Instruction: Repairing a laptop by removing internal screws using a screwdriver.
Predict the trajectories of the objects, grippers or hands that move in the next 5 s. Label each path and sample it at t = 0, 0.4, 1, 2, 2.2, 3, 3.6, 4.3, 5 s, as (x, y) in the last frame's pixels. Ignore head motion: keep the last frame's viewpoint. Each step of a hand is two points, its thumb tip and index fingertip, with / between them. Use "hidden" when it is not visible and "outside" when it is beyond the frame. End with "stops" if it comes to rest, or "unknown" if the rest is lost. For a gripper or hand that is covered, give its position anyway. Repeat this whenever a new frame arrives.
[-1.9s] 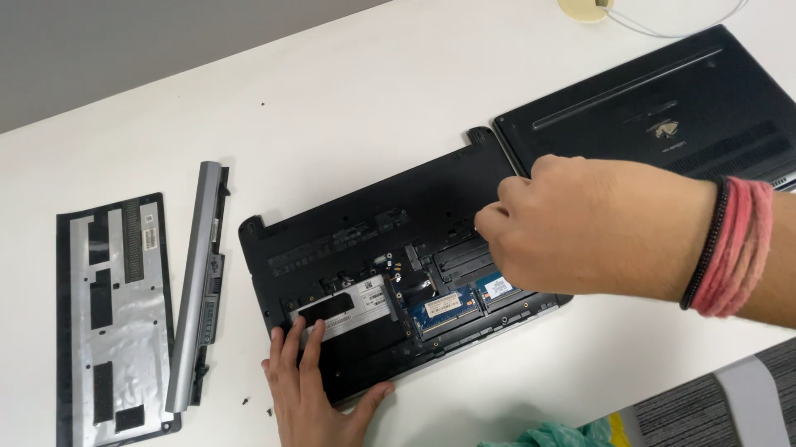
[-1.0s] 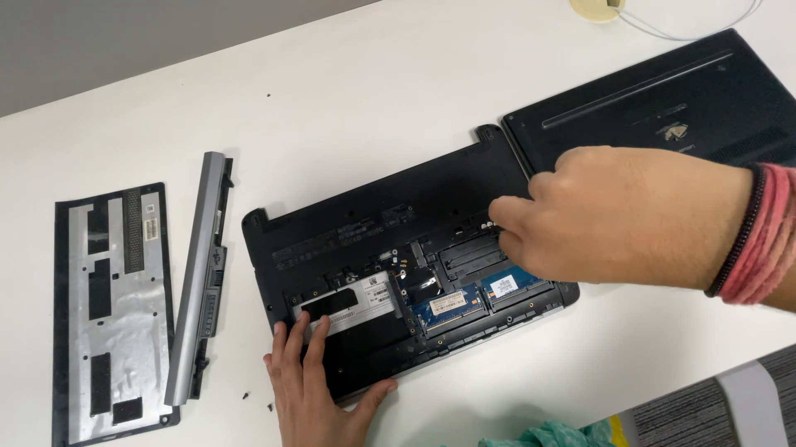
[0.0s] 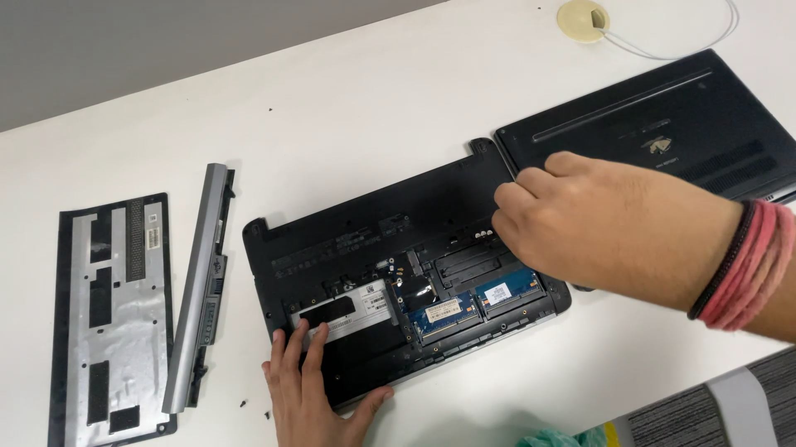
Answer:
blue-handled screwdriver: hidden hidden (522, 232) (504, 238) (507, 237) (520, 233) (506, 236) (503, 235) (526, 230)
right hand: (544, 230)/(547, 215) (547, 240)/(544, 226) (595, 232)/(588, 216) (563, 239)/(555, 231) (547, 260)/(544, 247) (574, 247)/(564, 214) (565, 244)/(547, 225) (561, 243)/(541, 225) (577, 237)/(549, 214)

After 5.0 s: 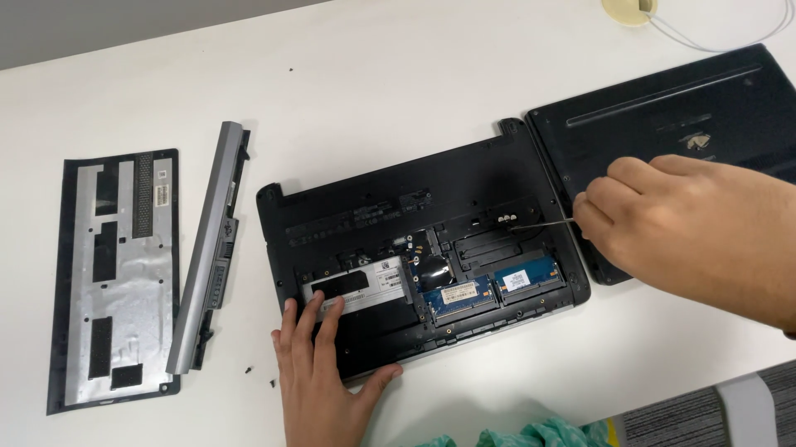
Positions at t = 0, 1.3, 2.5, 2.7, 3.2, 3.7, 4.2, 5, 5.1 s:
blue-handled screwdriver: (565, 222) (550, 222) (582, 215) (554, 217) (564, 183) (506, 224) (500, 231) (502, 220) (503, 218)
right hand: (622, 234)/(593, 208) (609, 238)/(588, 221) (596, 238)/(625, 208) (624, 224)/(609, 201) (564, 199)/(571, 178) (515, 232)/(517, 213) (515, 237)/(507, 212) (510, 226)/(518, 222) (510, 227)/(522, 223)

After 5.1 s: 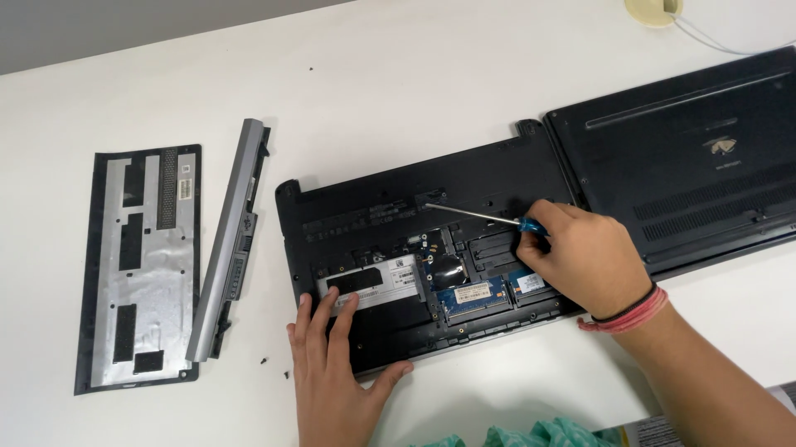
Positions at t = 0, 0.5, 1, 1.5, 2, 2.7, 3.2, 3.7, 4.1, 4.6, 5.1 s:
blue-handled screwdriver: (519, 223) (511, 226) (539, 226) (518, 234) (515, 235) (517, 218) (535, 211) (523, 217) (556, 207) (529, 217) (588, 191)
right hand: (526, 233)/(538, 229) (524, 234)/(524, 216) (542, 234)/(538, 220) (529, 237)/(531, 220) (530, 234)/(529, 220) (521, 228)/(526, 220) (522, 229)/(535, 223) (523, 233)/(529, 233) (533, 231)/(549, 229) (525, 229)/(537, 231) (553, 216)/(563, 211)

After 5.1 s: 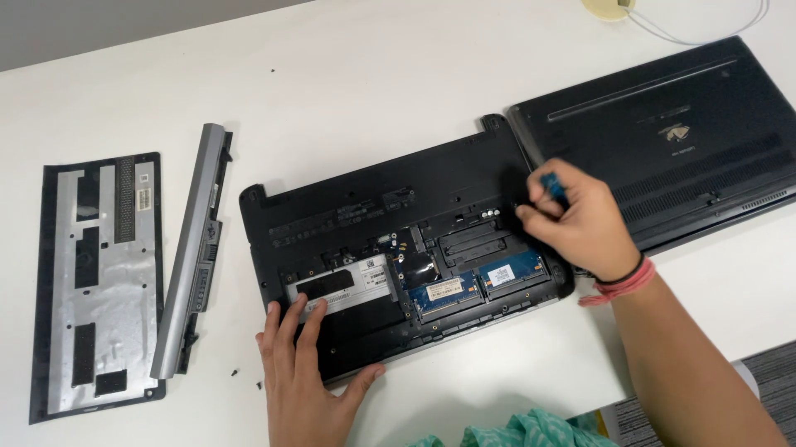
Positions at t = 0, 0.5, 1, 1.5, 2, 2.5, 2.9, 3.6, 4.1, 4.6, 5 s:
blue-handled screwdriver: (551, 186) (540, 239) (534, 213) (524, 211) (518, 212) (512, 208) (509, 212) (478, 217) (473, 214) (466, 212) (474, 193)
right hand: (519, 211)/(528, 206) (573, 251)/(573, 221) (570, 210)/(578, 172) (552, 211)/(561, 179) (546, 213)/(553, 183) (536, 210)/(543, 181) (534, 213)/(539, 188) (509, 225)/(500, 217) (488, 227)/(422, 210) (478, 221)/(474, 179) (513, 193)/(480, 204)

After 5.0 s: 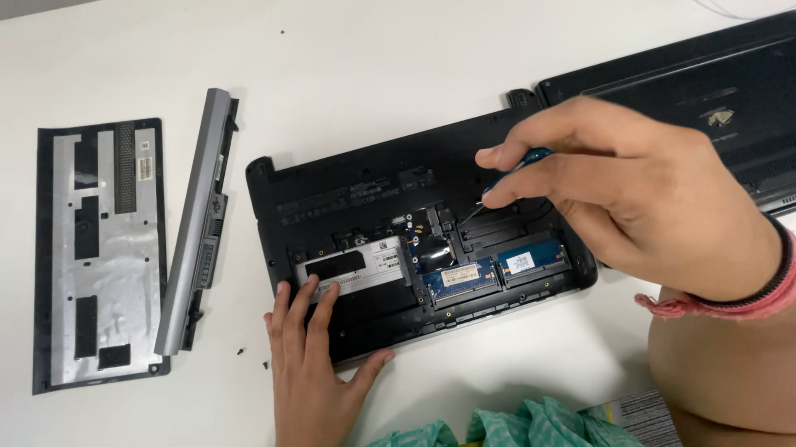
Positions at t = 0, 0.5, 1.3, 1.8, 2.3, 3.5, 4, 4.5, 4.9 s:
blue-handled screwdriver: (500, 181) (498, 199) (501, 209) (499, 216) (498, 203) (496, 198) (482, 217) (484, 202) (485, 214)
right hand: (545, 181)/(507, 193) (526, 188)/(492, 169) (521, 191)/(481, 165) (490, 229)/(474, 169) (509, 210)/(495, 171) (506, 203)/(480, 176) (513, 213)/(506, 196) (513, 197)/(486, 188) (521, 203)/(499, 195)

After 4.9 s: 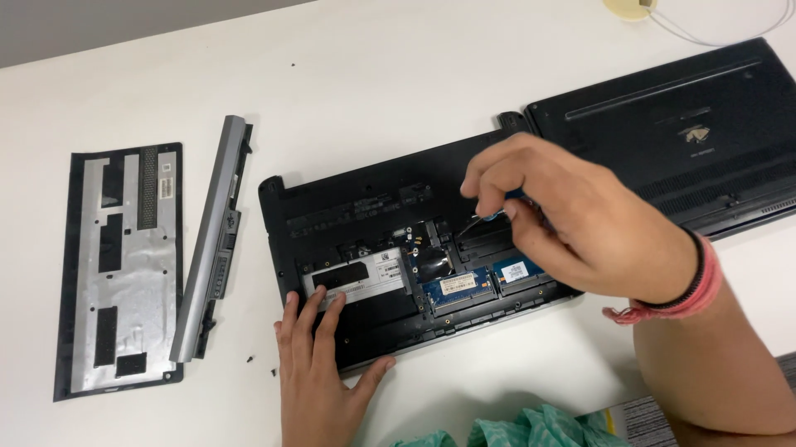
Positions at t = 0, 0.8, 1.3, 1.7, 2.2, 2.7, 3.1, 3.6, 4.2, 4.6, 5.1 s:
blue-handled screwdriver: (479, 217) (484, 202) (476, 194) (493, 172) (505, 178) (474, 218) (475, 212) (475, 214) (492, 202) (485, 187) (470, 212)
right hand: (512, 206)/(491, 199) (498, 186)/(478, 173) (479, 185)/(465, 142) (507, 153)/(506, 119) (508, 154)/(513, 134) (495, 212)/(468, 207) (509, 201)/(486, 203) (497, 209)/(467, 193) (491, 194)/(470, 144) (471, 208)/(490, 166) (480, 217)/(460, 198)

